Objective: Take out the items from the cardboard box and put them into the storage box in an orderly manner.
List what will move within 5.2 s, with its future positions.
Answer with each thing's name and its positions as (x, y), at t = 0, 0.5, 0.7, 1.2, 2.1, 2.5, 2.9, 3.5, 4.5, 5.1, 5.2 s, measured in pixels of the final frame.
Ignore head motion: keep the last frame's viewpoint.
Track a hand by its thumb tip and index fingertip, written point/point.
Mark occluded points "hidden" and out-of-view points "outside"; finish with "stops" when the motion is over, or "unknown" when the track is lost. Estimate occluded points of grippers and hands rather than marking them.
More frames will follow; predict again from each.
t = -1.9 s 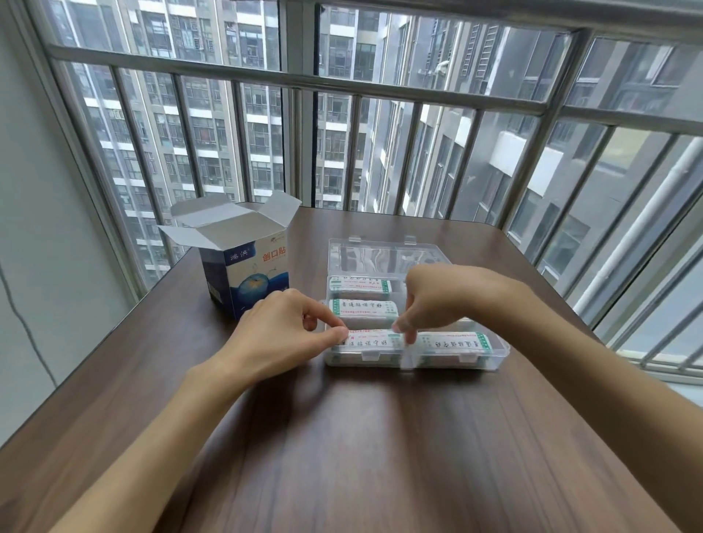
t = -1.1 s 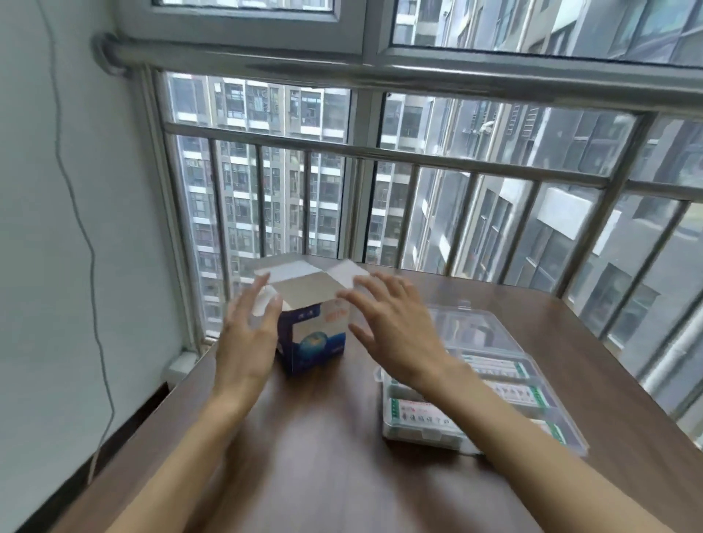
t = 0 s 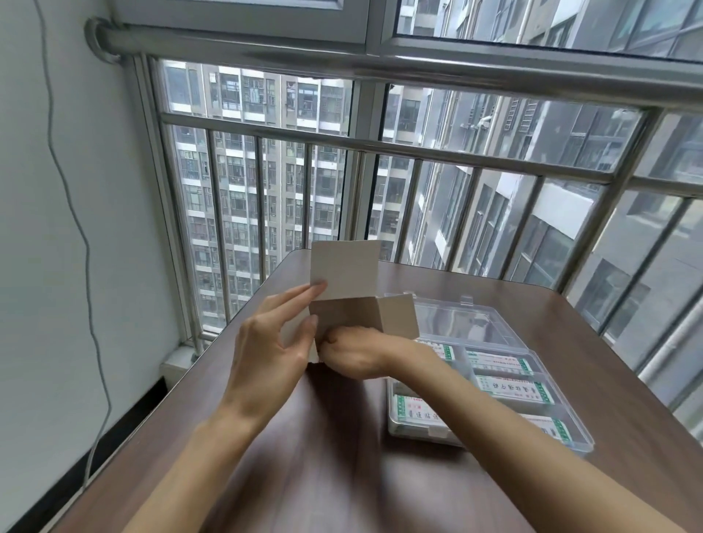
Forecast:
blue and white cardboard bandage box: (345, 316) (333, 334) stops
white and green wrapped bandages: hidden (326, 324) (328, 313) (337, 279) (501, 338) (528, 313) (518, 343) (504, 357) (498, 363) (504, 363) (505, 363)
left hand: (311, 318)/(324, 280) (297, 292)/(311, 260) (298, 290)/(311, 260) (287, 244)/(304, 272) (490, 330)/(487, 320) (495, 305)/(497, 292) (487, 341)/(495, 333) (478, 342)/(485, 342) (481, 350)/(475, 345) (316, 278)/(314, 259) (297, 298)/(295, 280)
right hand: (326, 348)/(326, 359) (335, 341)/(330, 330) (343, 321)/(334, 310) (374, 286)/(365, 272) (511, 347)/(497, 316) (542, 317)/(527, 292) (543, 342)/(531, 329) (516, 356)/(512, 348) (515, 363)/(538, 357) (386, 336)/(374, 283) (364, 348)/(353, 307)

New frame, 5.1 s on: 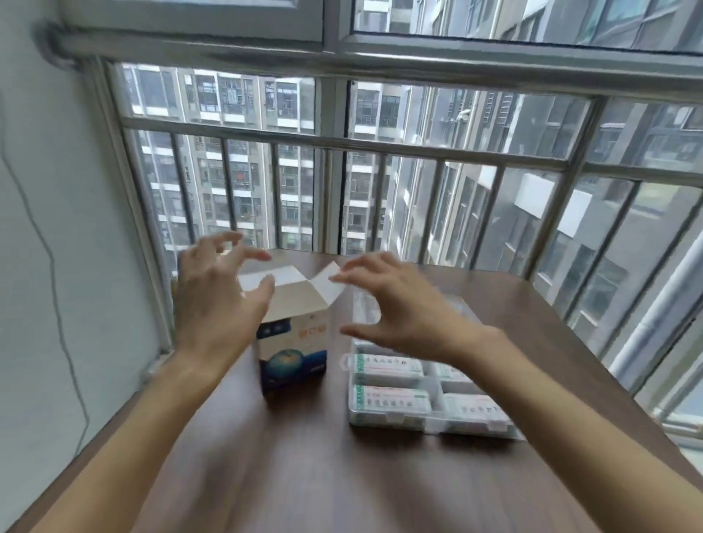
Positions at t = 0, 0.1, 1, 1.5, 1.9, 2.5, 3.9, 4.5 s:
blue and white cardboard bandage box: (292, 336) (292, 336) (295, 311) (298, 307) (281, 320) stops
white and green wrapped bandages: hidden hidden hidden hidden (251, 367) (349, 339) (512, 416) (510, 413)
left hand: (268, 275)/(266, 257) (252, 296)/(249, 278) (262, 316)/(269, 270) (268, 313)/(272, 269) (242, 307)/(253, 265) (342, 262)/(340, 279) (472, 389)/(466, 383) (456, 382)/(460, 378)
right hand: (337, 327)/(325, 277) (319, 341)/(308, 301) (264, 351)/(270, 336) (287, 335)/(281, 325) (289, 359)/(281, 359) (360, 333)/(349, 327) (493, 400)/(486, 395) (486, 386)/(494, 380)

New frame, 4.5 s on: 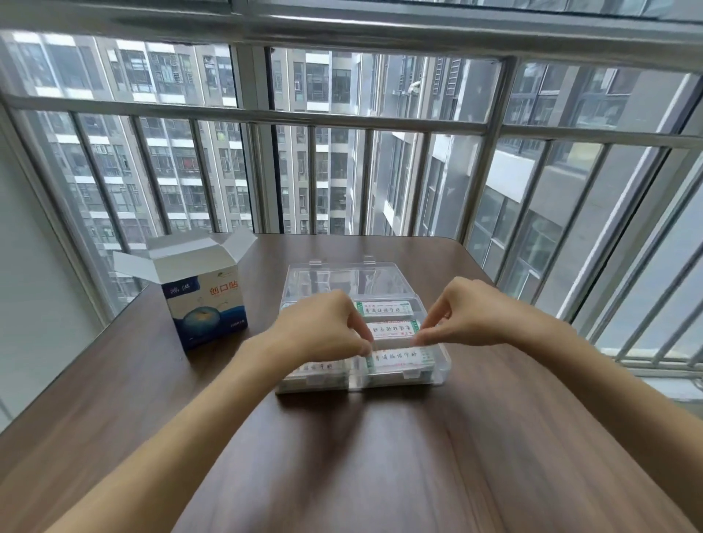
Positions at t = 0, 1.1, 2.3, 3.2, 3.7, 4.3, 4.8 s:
blue and white cardboard bandage box: (202, 297) (211, 297) (217, 298) (213, 307) (197, 299) stops
white and green wrapped bandages: hidden hidden hidden (210, 243) (285, 256) (325, 266) (387, 318)
left hand: (376, 341)/(381, 338) (183, 275)/(189, 271) (176, 269)/(185, 287) (168, 243)/(162, 278) (267, 267)/(274, 273) (315, 272)/(315, 260) (374, 314)/(376, 313)
right hand: (403, 341)/(414, 336) (247, 323)/(221, 325) (205, 330)/(206, 328) (210, 250)/(213, 256) (279, 260)/(280, 265) (347, 256)/(342, 254) (401, 318)/(395, 311)

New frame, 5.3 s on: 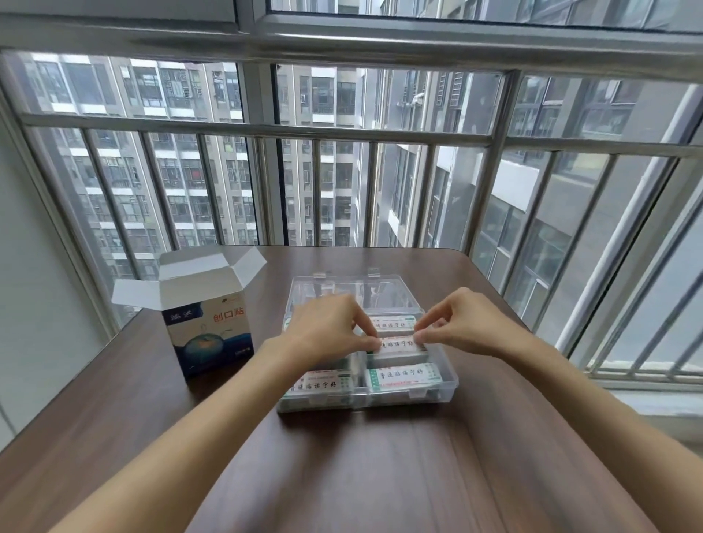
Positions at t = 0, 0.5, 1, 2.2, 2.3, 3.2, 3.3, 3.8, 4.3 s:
blue and white cardboard bandage box: (207, 324) (207, 324) (207, 324) (196, 316) (199, 319) (192, 319) (188, 315) (189, 314) (156, 310)
white and green wrapped bandages: hidden hidden hidden hidden hidden hidden hidden (178, 295) (264, 294)
left hand: (388, 336)/(382, 331) (383, 328)/(378, 325) (174, 263)/(153, 235) (160, 300)/(167, 289) (164, 299)/(171, 289) (172, 294)/(175, 293) (170, 292)/(175, 294) (158, 266)/(161, 299) (195, 262)/(232, 319)
right hand: (408, 336)/(410, 329) (411, 332)/(430, 341) (252, 295)/(235, 262) (197, 343)/(196, 336) (201, 343)/(208, 337) (204, 341)/(200, 346) (203, 339)/(204, 346) (175, 303)/(180, 306) (264, 296)/(268, 303)

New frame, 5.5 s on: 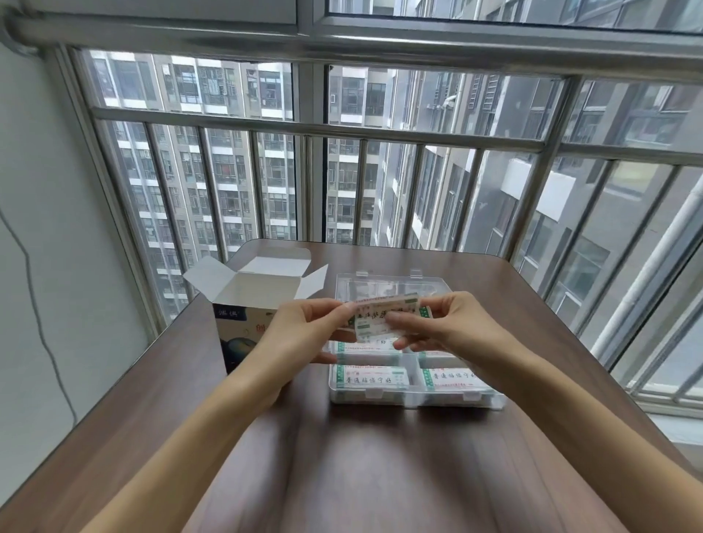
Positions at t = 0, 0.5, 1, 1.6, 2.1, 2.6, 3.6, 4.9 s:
blue and white cardboard bandage box: (253, 319) (253, 319) (253, 319) (253, 319) (253, 319) (253, 319) (255, 291) (243, 322)
white and green wrapped bandages: (386, 316) (381, 281) (374, 268) (363, 306) (363, 320) stops
left hand: (358, 300)/(368, 307) (364, 276)/(365, 264) (352, 269)/(361, 262) (351, 299)/(355, 296) (355, 316)/(355, 315) (353, 317)/(356, 315) (253, 282)/(252, 292) (269, 293)/(267, 305)
right hand: (387, 319)/(380, 311) (387, 279)/(380, 278) (385, 264)/(380, 269) (375, 307)/(374, 296) (370, 317)/(372, 311) (380, 318)/(400, 322) (291, 266)/(300, 258) (293, 337)/(277, 321)

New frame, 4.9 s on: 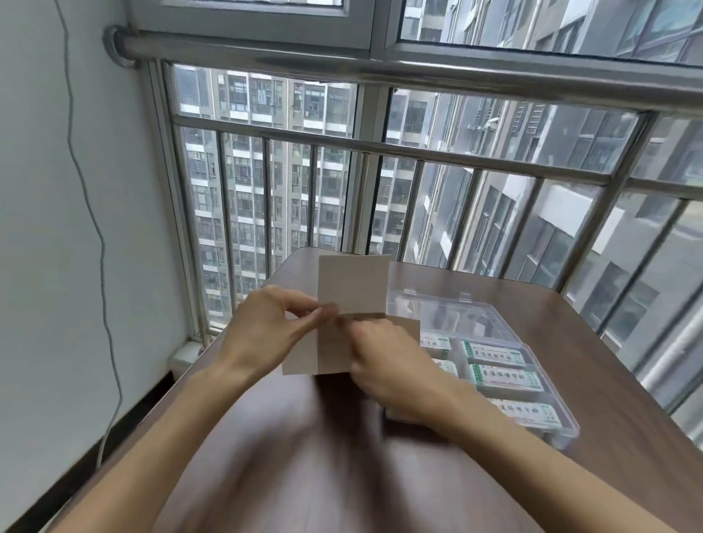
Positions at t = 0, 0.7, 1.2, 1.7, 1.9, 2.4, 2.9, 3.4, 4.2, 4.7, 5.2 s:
blue and white cardboard bandage box: (345, 333) (353, 329) (350, 323) (348, 327) (349, 333) (347, 327) (325, 314) (315, 314) stops
white and green wrapped bandages: hidden hidden hidden hidden hidden hidden (356, 328) (391, 307) (448, 293) (474, 294) (491, 316)
left hand: (343, 304)/(334, 315) (330, 301)/(327, 312) (328, 296)/(323, 309) (328, 300)/(322, 310) (330, 308)/(324, 317) (327, 298)/(321, 308) (311, 266)/(282, 294) (281, 245)/(249, 239) (459, 291)/(455, 279) (461, 296)/(464, 285) (485, 317)/(490, 315)
right hand: (356, 349)/(338, 332) (318, 351)/(310, 299) (318, 348)/(319, 337) (314, 353)/(301, 314) (313, 356)/(301, 321) (315, 352)/(320, 349) (369, 332)/(345, 326) (400, 315)/(386, 296) (495, 313)/(458, 274) (488, 312)/(470, 278) (503, 316)/(499, 306)

